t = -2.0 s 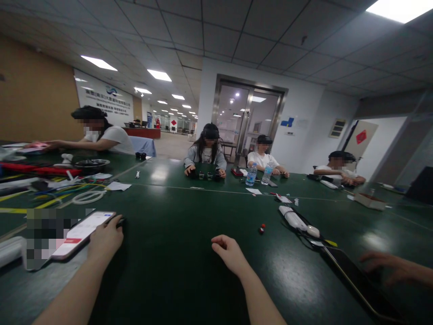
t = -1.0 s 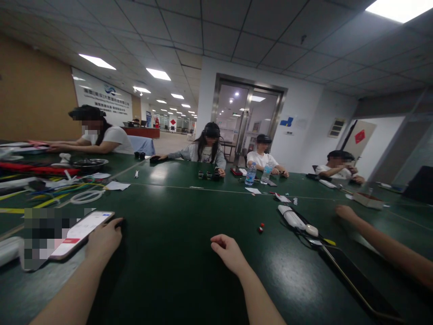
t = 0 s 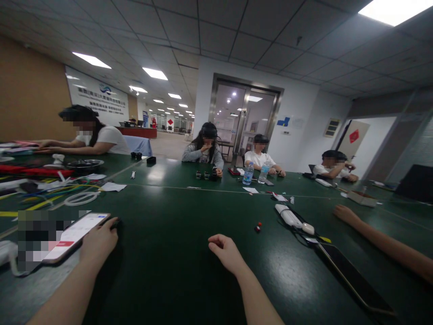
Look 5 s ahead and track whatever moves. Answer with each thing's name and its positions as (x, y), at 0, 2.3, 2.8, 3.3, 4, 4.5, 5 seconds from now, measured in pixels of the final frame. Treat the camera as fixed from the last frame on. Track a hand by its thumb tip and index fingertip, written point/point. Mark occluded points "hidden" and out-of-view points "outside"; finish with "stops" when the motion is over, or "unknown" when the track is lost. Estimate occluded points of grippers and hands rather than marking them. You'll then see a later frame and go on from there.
small black gadget: (116, 222) (115, 225) (115, 224) (116, 224) (196, 256) stops
left hand: (114, 227)/(116, 220) (114, 226)/(114, 219) (114, 226)/(114, 218) (116, 224)/(107, 216) (195, 262)/(200, 237) (195, 262)/(200, 238) (194, 262)/(201, 249)
right hand: (211, 245)/(208, 241) (211, 246)/(208, 241) (211, 245)/(208, 241) (211, 245)/(208, 241) (201, 267)/(198, 255) (203, 261)/(201, 253) (229, 223)/(228, 221)

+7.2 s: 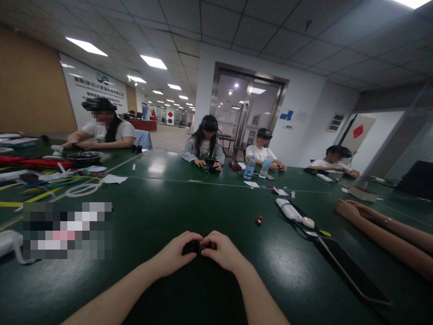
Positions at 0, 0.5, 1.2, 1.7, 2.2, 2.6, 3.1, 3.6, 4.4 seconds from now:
small black gadget: (195, 246) (195, 247) (122, 216) stops
left hand: (195, 254)/(204, 241) (195, 255)/(203, 247) (120, 218)/(121, 212) stops
right hand: (203, 254)/(200, 247) (203, 257)/(199, 251) (212, 239)/(210, 234) stops

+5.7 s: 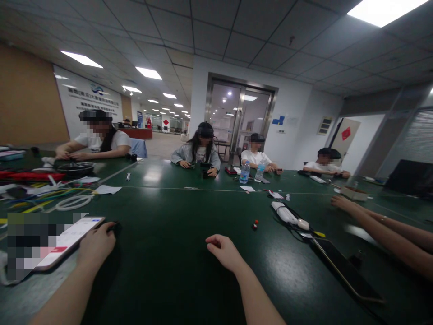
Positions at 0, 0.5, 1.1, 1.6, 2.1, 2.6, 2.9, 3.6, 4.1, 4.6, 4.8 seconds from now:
small black gadget: (113, 227) (114, 226) (115, 226) (113, 226) (119, 226) (192, 253) stops
left hand: (111, 228)/(112, 224) (112, 228)/(112, 224) (112, 228)/(112, 224) (111, 228)/(108, 222) (126, 228)/(122, 222) (191, 262)/(196, 241) (191, 262)/(196, 241) (192, 262)/(197, 242) stops
right hand: (209, 246)/(205, 241) (209, 246)/(206, 241) (209, 246)/(206, 241) (209, 245)/(206, 241) (210, 245)/(206, 238) (198, 265)/(196, 255) (197, 264)/(195, 255) (198, 264)/(195, 255) (231, 221)/(229, 221) stops

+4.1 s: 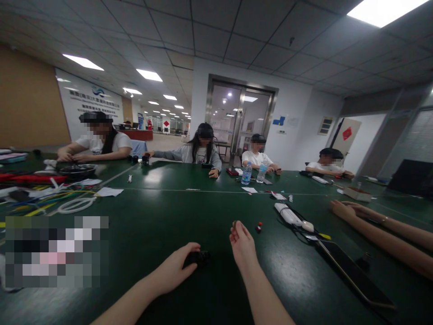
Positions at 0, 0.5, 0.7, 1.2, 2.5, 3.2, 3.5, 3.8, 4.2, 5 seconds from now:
small black gadget: (197, 257) (194, 257) (194, 257) (196, 256) (192, 256) (191, 258) (188, 251) (123, 229) (120, 230) (120, 228)
tiny metallic plug-in piece: (234, 224) (232, 225) (231, 225) (232, 226) (202, 255) hidden hidden hidden hidden hidden
left hand: (196, 266)/(201, 247) (196, 268)/(201, 250) (196, 266)/(200, 248) (194, 266)/(200, 247) (192, 267)/(199, 247) (193, 265)/(200, 252) (180, 257)/(190, 250) (126, 232)/(130, 224) (119, 233)/(121, 225) (123, 227)/(117, 221)
right hand: (235, 224)/(233, 223) (237, 223)/(234, 223) (235, 224)/(234, 222) (235, 224)/(233, 224) (202, 262)/(198, 254) (200, 265)/(195, 258) (207, 253)/(205, 242) (210, 251)/(207, 244) stops

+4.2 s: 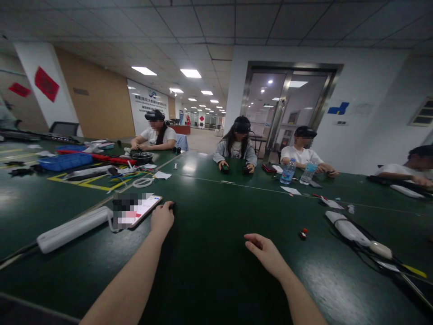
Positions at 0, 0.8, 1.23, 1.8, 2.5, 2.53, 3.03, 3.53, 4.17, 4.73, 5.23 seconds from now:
smartphone with lit screen: (140, 210) (140, 210) (144, 207) (148, 203) (147, 193) (147, 194) (145, 193) (145, 193) (144, 193) (146, 202) (147, 209)

